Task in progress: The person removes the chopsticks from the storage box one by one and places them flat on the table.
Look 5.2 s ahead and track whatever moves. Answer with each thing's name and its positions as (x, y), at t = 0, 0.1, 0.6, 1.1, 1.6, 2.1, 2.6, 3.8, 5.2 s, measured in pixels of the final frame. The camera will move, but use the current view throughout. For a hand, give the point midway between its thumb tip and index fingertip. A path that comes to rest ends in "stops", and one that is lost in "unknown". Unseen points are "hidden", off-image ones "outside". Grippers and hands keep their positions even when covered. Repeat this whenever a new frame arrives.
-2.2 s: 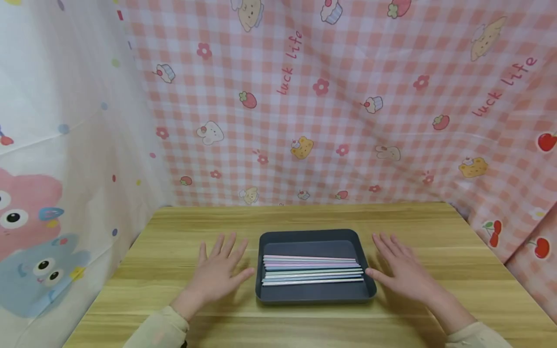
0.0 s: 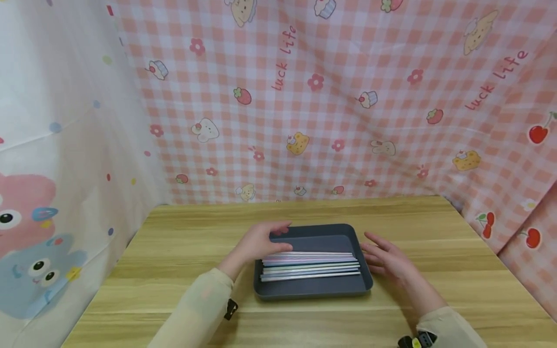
pink chopstick: (307, 253) (307, 253) (307, 253) (307, 253) (307, 253) (307, 253) (307, 253) (308, 252) (290, 214)
left hand: (291, 232) (293, 231) (301, 230) (302, 236) (299, 244) (299, 247) (299, 249) (298, 250) (287, 218)

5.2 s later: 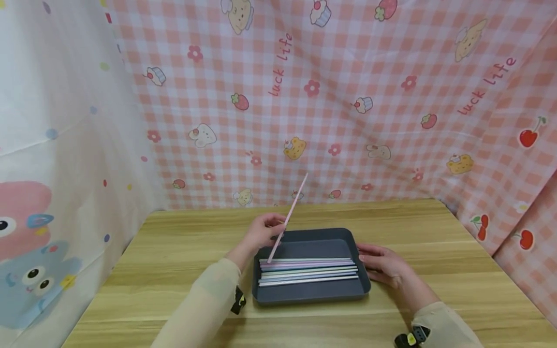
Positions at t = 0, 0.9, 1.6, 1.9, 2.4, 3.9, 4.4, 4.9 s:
pink chopstick: (288, 217) (242, 223) (236, 247) (236, 255) (236, 260) (238, 262) (237, 264) (238, 258)
left hand: (285, 222) (244, 224) (238, 245) (238, 252) (239, 257) (243, 256) (243, 256) (237, 248)

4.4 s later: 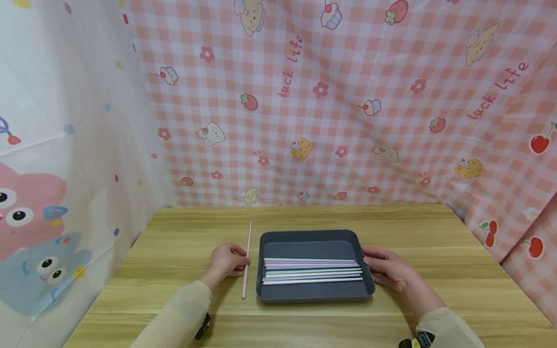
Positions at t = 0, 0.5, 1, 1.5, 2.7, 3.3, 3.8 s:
left hand: (248, 255) (243, 246) (251, 236) (271, 230) (308, 244) (306, 249) (307, 254)

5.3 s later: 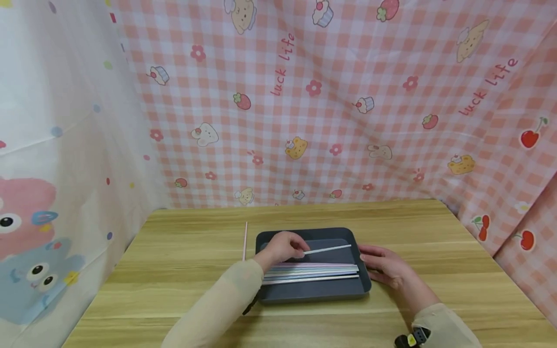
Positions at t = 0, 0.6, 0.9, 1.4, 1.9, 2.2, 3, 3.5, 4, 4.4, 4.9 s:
pale green chopstick: (305, 253) (300, 236) (298, 231) (293, 226) (281, 222) (272, 221) (245, 224) (234, 234) (226, 243) (229, 252) (233, 255)
left hand: (304, 250) (299, 234) (297, 229) (292, 224) (281, 216) (272, 213) (246, 218) (235, 225) (228, 235) (231, 243) (235, 247)

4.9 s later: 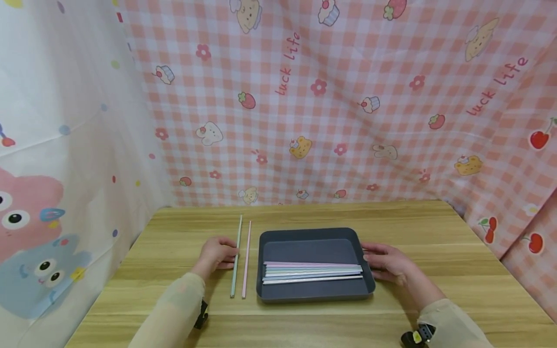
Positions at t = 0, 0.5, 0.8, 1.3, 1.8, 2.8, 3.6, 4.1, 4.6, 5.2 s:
left hand: (239, 246) (240, 247) (241, 248) (241, 248) (241, 248) (234, 234) (253, 226) (270, 225) (292, 227) (307, 244)

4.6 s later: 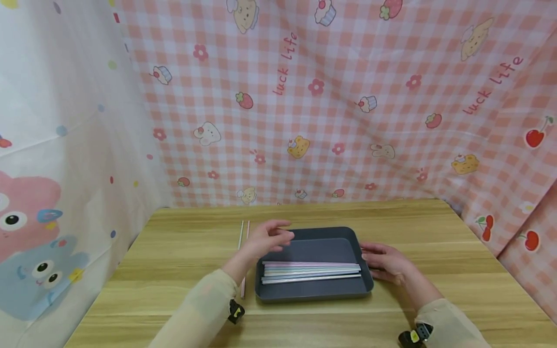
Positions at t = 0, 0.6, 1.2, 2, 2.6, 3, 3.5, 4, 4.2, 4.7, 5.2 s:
lavender chopstick: (310, 262) (310, 262) (310, 262) (310, 262) (310, 263) (310, 263) (309, 257) (308, 251) (304, 245) (298, 237) (288, 228)
left hand: (290, 227) (306, 243) (306, 253) (306, 257) (307, 260) (307, 260) (307, 254) (305, 247) (303, 241) (298, 233) (287, 224)

